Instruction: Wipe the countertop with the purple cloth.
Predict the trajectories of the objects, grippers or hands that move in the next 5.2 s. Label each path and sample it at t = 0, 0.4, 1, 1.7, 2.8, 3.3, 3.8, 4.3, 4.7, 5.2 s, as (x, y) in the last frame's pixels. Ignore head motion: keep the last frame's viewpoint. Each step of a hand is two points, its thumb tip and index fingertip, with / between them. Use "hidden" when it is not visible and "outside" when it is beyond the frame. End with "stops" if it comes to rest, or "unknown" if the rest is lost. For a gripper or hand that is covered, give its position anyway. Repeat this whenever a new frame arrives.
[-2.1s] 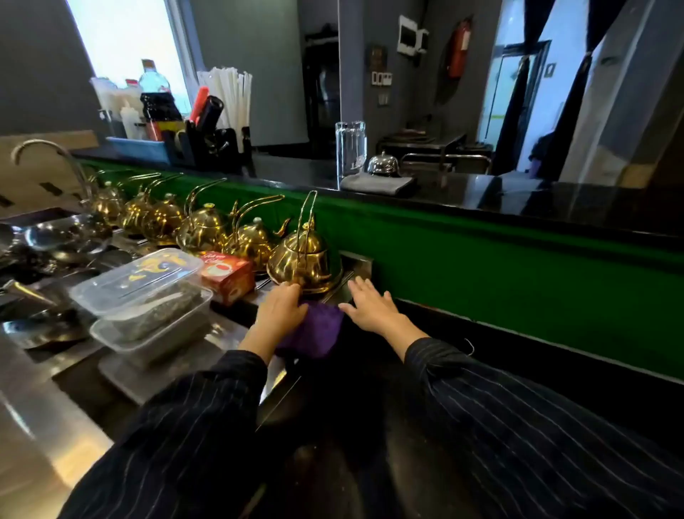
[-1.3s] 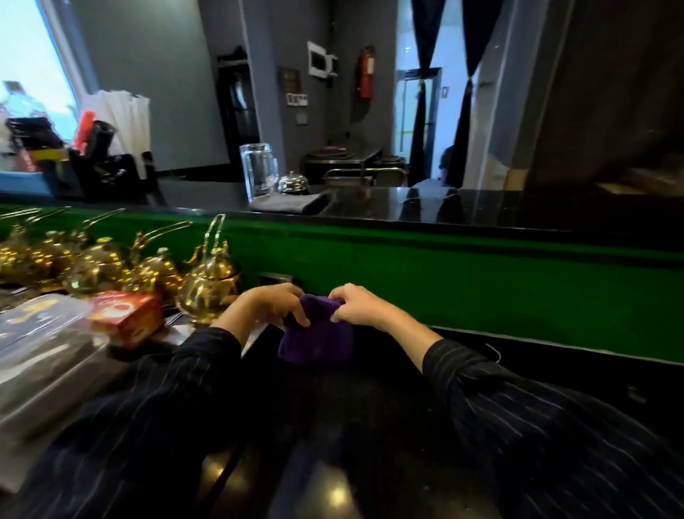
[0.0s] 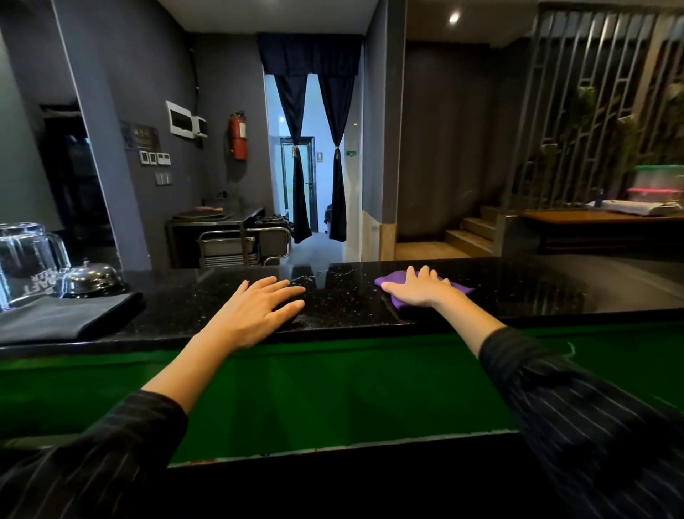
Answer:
purple cloth: (419, 287) (384, 277) (354, 274) (319, 276) (336, 286) (302, 292) (224, 299) (230, 308) (241, 300) (336, 291)
left hand: (303, 303)/(306, 285) (296, 298)/(300, 288) (295, 299)/(299, 296) (264, 302)/(267, 304) (216, 301)/(232, 298) (199, 313)/(212, 303) (172, 313)/(189, 306) (163, 312)/(167, 297) (161, 313)/(172, 303) (163, 312)/(171, 304)
right hand: (381, 282)/(412, 267) (354, 277)/(381, 261) (322, 272)/(344, 261) (292, 274)/(307, 262) (308, 281)/(319, 269) (275, 292)/(286, 287) (200, 299)/(203, 285) (204, 312)/(193, 299) (202, 297)/(216, 281) (302, 290)/(321, 273)

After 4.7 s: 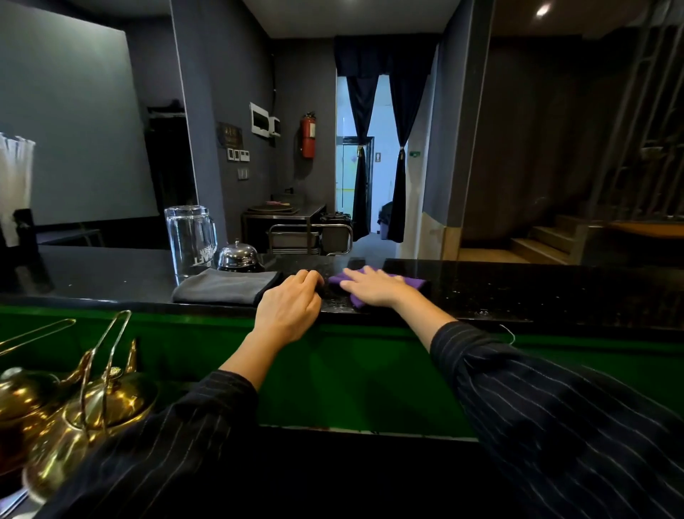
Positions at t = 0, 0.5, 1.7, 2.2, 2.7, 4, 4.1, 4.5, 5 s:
purple cloth: (370, 287) (460, 287) (362, 293) (364, 282) (347, 294) (468, 270) (467, 275) (380, 279) (500, 301)
left hand: (314, 291)/(319, 283) (316, 291)/(318, 284) (414, 293)/(388, 292) (417, 288)/(394, 273) (399, 300)/(364, 273) (515, 283)/(494, 272) (510, 288)/(496, 277) (427, 286)/(412, 276) (549, 316)/(533, 296)
right hand: (340, 281)/(344, 268) (427, 283)/(440, 269) (482, 297)/(487, 292) (488, 296)/(490, 293) (492, 296)/(491, 291) (551, 277)/(541, 280) (554, 283)/(540, 282) (588, 295)/(587, 296) (594, 296)/(589, 304)

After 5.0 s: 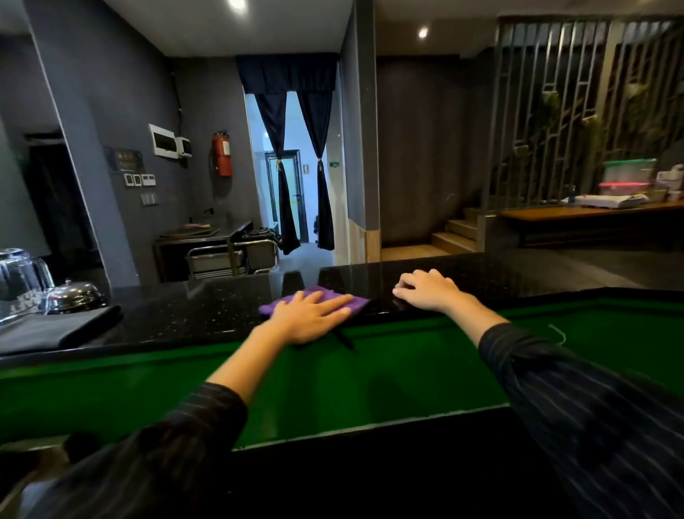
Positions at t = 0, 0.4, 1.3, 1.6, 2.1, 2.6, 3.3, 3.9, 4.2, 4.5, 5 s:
purple cloth: (312, 304) (352, 282) (397, 267) (400, 280) (330, 299) (205, 298) (220, 303) (261, 300) (260, 311) stops
left hand: (346, 312)/(346, 294) (392, 281)/(379, 273) (437, 268)/(415, 262) (439, 283)/(421, 278) (366, 303)/(359, 292) (241, 299)/(228, 290) (215, 303)/(222, 300) (253, 275)/(258, 279) (228, 284)/(233, 282) (215, 311)/(248, 284) (244, 282)/(257, 277)
right hand: (394, 287)/(399, 294) (429, 286)/(420, 280) (458, 271)/(450, 261) (464, 272)/(461, 258) (453, 284)/(454, 277) (341, 293)/(345, 291) (290, 295)/(284, 279) (274, 338)/(264, 263) (308, 286)/(299, 293) (257, 272)/(285, 301) (263, 273)/(272, 282)

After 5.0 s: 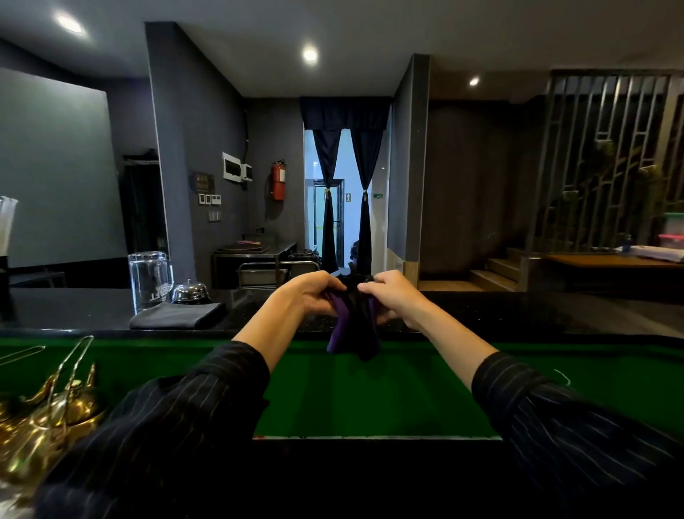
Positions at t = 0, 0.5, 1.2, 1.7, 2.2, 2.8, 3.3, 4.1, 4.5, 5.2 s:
purple cloth: (354, 318) (363, 326) (383, 311) (372, 307) (419, 301) (403, 311) (407, 308) (364, 300) (491, 305) (494, 313)
left hand: (341, 292)/(349, 290) (331, 300)/(337, 298) (350, 298)/(345, 307) (340, 309)/(335, 312) (337, 317)/(342, 306) (333, 320)/(336, 306) (324, 315)/(324, 306) stops
right hand: (357, 287)/(363, 295) (393, 299)/(392, 293) (395, 297)/(389, 296) (350, 285)/(367, 305) (384, 300)/(394, 292) (389, 304)/(388, 314) (390, 305)/(389, 297) (353, 306)/(354, 301) (460, 307)/(484, 300) (469, 314)/(484, 309)

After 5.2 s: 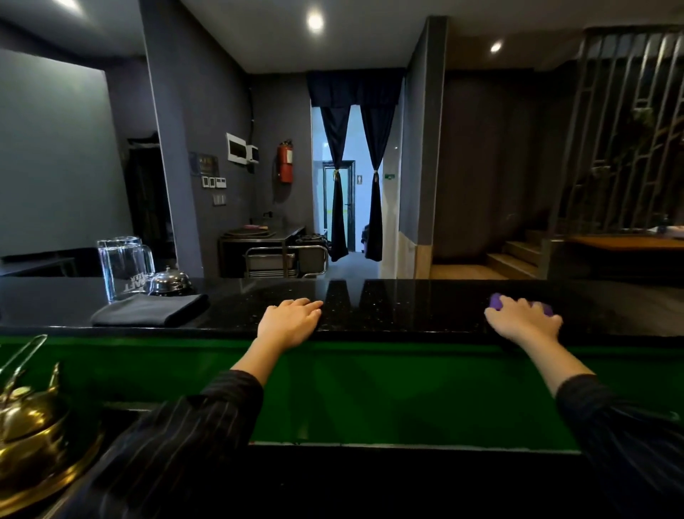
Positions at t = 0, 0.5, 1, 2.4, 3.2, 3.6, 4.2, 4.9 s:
purple cloth: (520, 308) (281, 314) (267, 290) (244, 318) (369, 313) (533, 302) (529, 314) (559, 292)
left hand: (316, 308)/(321, 299) (228, 326)/(234, 320) (217, 337)/(234, 314) (223, 383)/(222, 312) (341, 357)/(326, 306) (461, 329)/(443, 304) (435, 310)/(425, 303) (472, 308)/(462, 289)
right hand: (490, 309)/(507, 303) (268, 323)/(271, 306) (243, 300)/(266, 286) (239, 322)/(234, 312) (361, 318)/(355, 310) (517, 299)/(514, 296) (511, 313)/(493, 304) (537, 291)/(535, 286)

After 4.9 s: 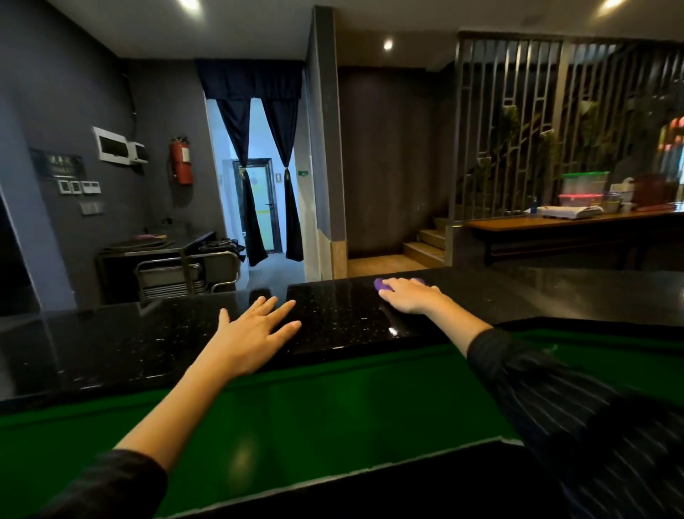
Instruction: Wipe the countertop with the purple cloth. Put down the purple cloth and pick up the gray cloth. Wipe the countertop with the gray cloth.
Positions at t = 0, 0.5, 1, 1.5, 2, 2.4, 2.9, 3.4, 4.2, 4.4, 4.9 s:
purple cloth: (400, 287) (299, 294) (283, 310) (210, 326) outside outside outside outside outside outside hidden
gray cloth: outside outside outside outside outside outside outside outside outside outside (257, 333)
left hand: (295, 321)/(293, 297) (268, 325)/(267, 331) (268, 342)/(264, 340) (148, 441)/(153, 346) outside outside outside outside outside outside (172, 345)/(171, 327)
right hand: (381, 287)/(385, 281) (289, 299)/(285, 288) (269, 321)/(269, 303) (176, 337)/(198, 318) outside outside outside outside outside outside (263, 315)/(258, 295)

